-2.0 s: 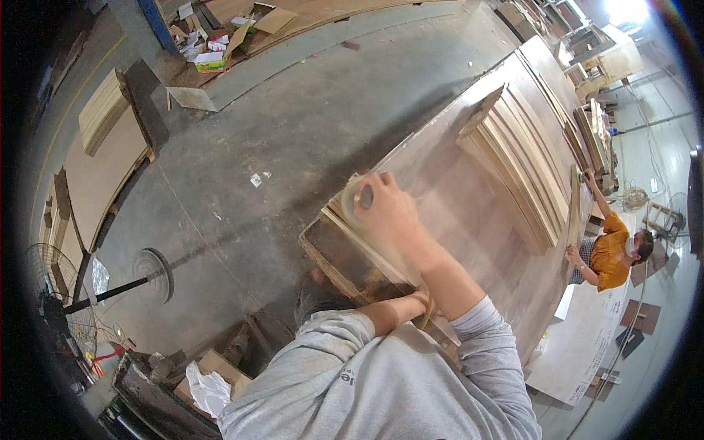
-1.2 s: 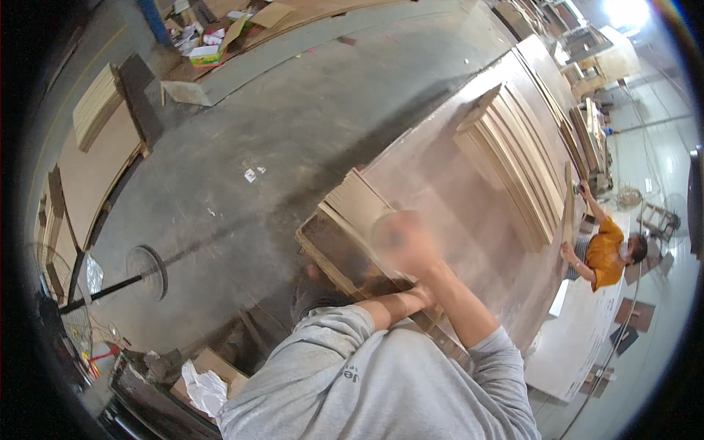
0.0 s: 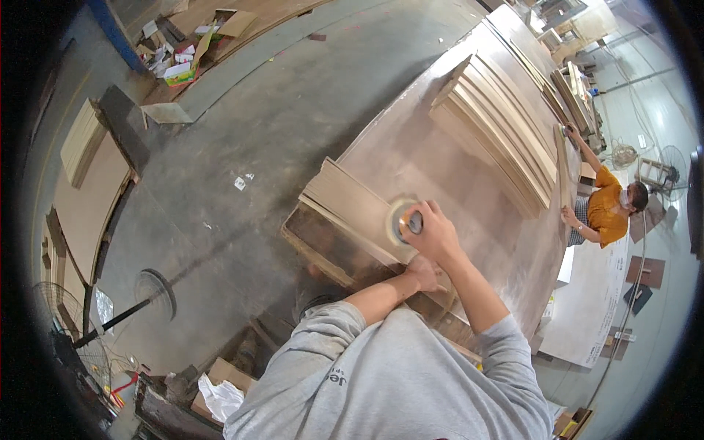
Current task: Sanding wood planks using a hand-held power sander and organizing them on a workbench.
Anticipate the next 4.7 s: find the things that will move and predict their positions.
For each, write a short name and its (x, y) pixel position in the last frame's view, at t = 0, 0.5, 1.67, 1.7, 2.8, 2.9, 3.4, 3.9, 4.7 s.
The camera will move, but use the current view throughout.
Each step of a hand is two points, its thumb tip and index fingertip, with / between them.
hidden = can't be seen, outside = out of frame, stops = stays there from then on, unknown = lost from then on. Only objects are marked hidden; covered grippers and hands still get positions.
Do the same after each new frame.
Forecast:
orange and black orbital sander: (406, 221) (358, 218) (450, 200) (465, 209) (492, 318) stops
bundle of thin wood planks: (368, 220) (368, 220) (368, 220) (368, 220) (445, 260) (441, 260) (437, 251) (411, 240) (421, 249)
left hand: (441, 282)/(445, 263) (441, 269)/(443, 254) (441, 279)/(446, 252) (441, 282)/(444, 251) (425, 283)/(435, 241) (426, 282)/(436, 243) (348, 214)/(355, 176) (322, 177)/(313, 146) (294, 207)/(316, 149)
right hand: (404, 229)/(412, 214) (363, 228)/(368, 212) (443, 202)/(458, 187) (460, 214)/(475, 203) (441, 291)/(468, 265) (427, 289)/(454, 254) (427, 289)/(451, 255) (426, 290)/(452, 254) (409, 277)/(432, 248)

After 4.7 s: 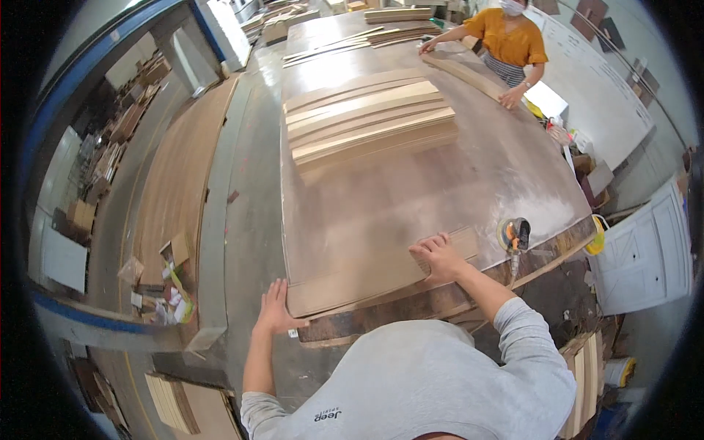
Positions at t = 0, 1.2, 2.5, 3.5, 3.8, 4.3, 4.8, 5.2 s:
bundle of thin wood planks: (383, 273) (385, 285) (387, 155) (401, 131) (400, 130) (395, 121) (395, 118) (395, 108)
left hand: (307, 324)/(282, 281) (285, 344)/(277, 303) (285, 189)/(285, 196) (288, 192)/(288, 197) (281, 185)/(282, 191) (286, 178)/(287, 186) (289, 175)/(282, 178) (299, 192)/(285, 165)
right hand: (423, 283)/(413, 250) (439, 284)/(406, 266) (411, 157)/(413, 175) (456, 139)/(460, 142) (453, 139)/(459, 141) (451, 133)/(457, 133) (453, 132)/(458, 130) (458, 123)/(466, 140)

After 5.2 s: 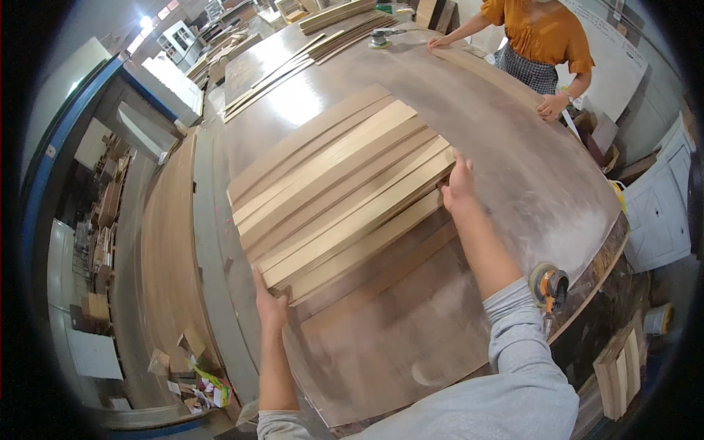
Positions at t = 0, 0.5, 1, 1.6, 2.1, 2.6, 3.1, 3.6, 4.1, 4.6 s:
few thin brown wood strips: (383, 280) (383, 280) (392, 268) (377, 246) (379, 251) (378, 252) (362, 234) (353, 220) (393, 310) (388, 320)
left hand: (283, 291)/(256, 265) (286, 291)/(249, 279) (300, 326)/(292, 320) (290, 298)/(293, 297) (293, 305)/(294, 303) (291, 313)/(288, 311) (262, 304)/(261, 296) (263, 283)/(256, 274) (303, 352)/(293, 342) (312, 362)/(302, 350)
right hand: (453, 149)/(465, 160) (472, 154)/(487, 158) (476, 207)/(483, 198) (464, 178)/(464, 176) (470, 186)/(471, 182) (470, 190)/(474, 183) (463, 159)/(467, 150) (434, 148)/(438, 141) (504, 252)/(497, 241) (502, 261)/(494, 250)

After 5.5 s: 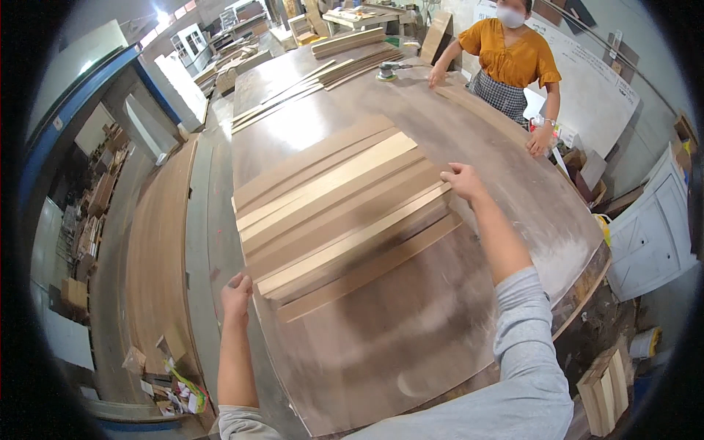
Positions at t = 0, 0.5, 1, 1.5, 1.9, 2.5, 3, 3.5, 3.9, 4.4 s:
few thin brown wood strips: (350, 225) (347, 224) (335, 231) hidden hidden hidden hidden hidden hidden hidden
thin brown wood strip: (374, 269) (374, 269) (374, 269) (374, 269) (366, 277) (369, 273) (363, 274) (348, 228) stops
left hand: (249, 278)/(250, 275) (256, 276)/(243, 268) (261, 282)/(250, 267) (263, 307)/(252, 291) (282, 328)/(272, 314) (280, 320)/(282, 321) (265, 325)/(266, 320) (253, 286)/(254, 285) (253, 286)/(254, 284) (244, 282)/(245, 281)
right hand: (441, 176)/(447, 167) (432, 173)/(437, 165) (423, 196)/(409, 179) (440, 210)/(433, 195) (448, 240)/(443, 226) (454, 222)/(458, 216) (459, 218)/(466, 216) (439, 179)/(444, 178) (441, 177)/(449, 173) (442, 169)/(450, 165)

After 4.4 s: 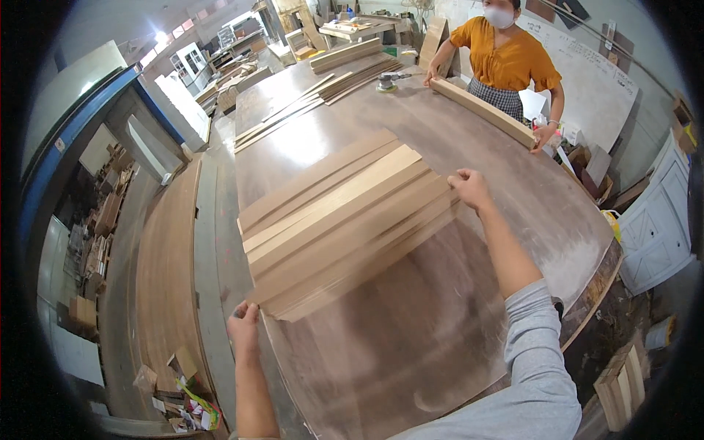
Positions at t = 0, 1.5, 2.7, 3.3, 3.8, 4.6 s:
left hand: (253, 303)/(254, 302) (253, 294)/(251, 294) (272, 296)/(253, 289) (290, 289)/(284, 277) (282, 288)/(276, 274) (278, 303)/(259, 288)
right hand: (447, 179)/(455, 174) (438, 177)/(447, 169) (435, 183)/(447, 164) (394, 227)/(391, 209) (396, 220)/(391, 203) (426, 206)/(429, 188)

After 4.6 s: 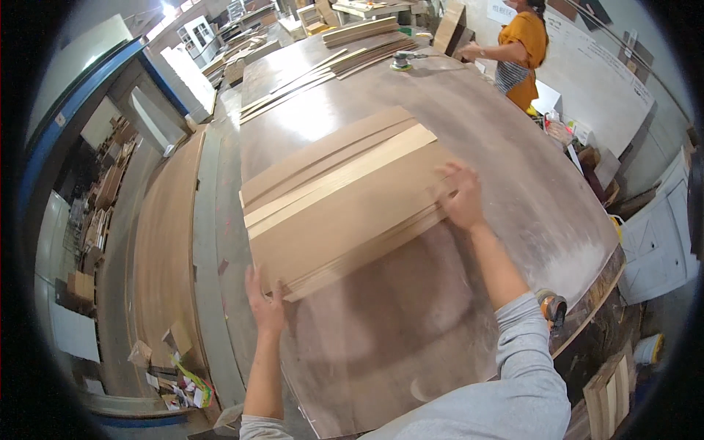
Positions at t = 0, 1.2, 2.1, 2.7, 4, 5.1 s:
bundle of pale-edged wood planks: hidden hidden (601, 409) (601, 409) (598, 413) (578, 431)
left hand: (278, 282)/(259, 265) (345, 375)/(344, 366) (471, 418)/(473, 410) (569, 369)/(558, 359) (560, 376)/(552, 377) (508, 427)/(511, 412)
right hand: (438, 189)/(443, 171) (450, 355)/(448, 344) (510, 434)/(512, 423) (561, 430)/(561, 424) (583, 419)/(577, 418) outside/(561, 430)

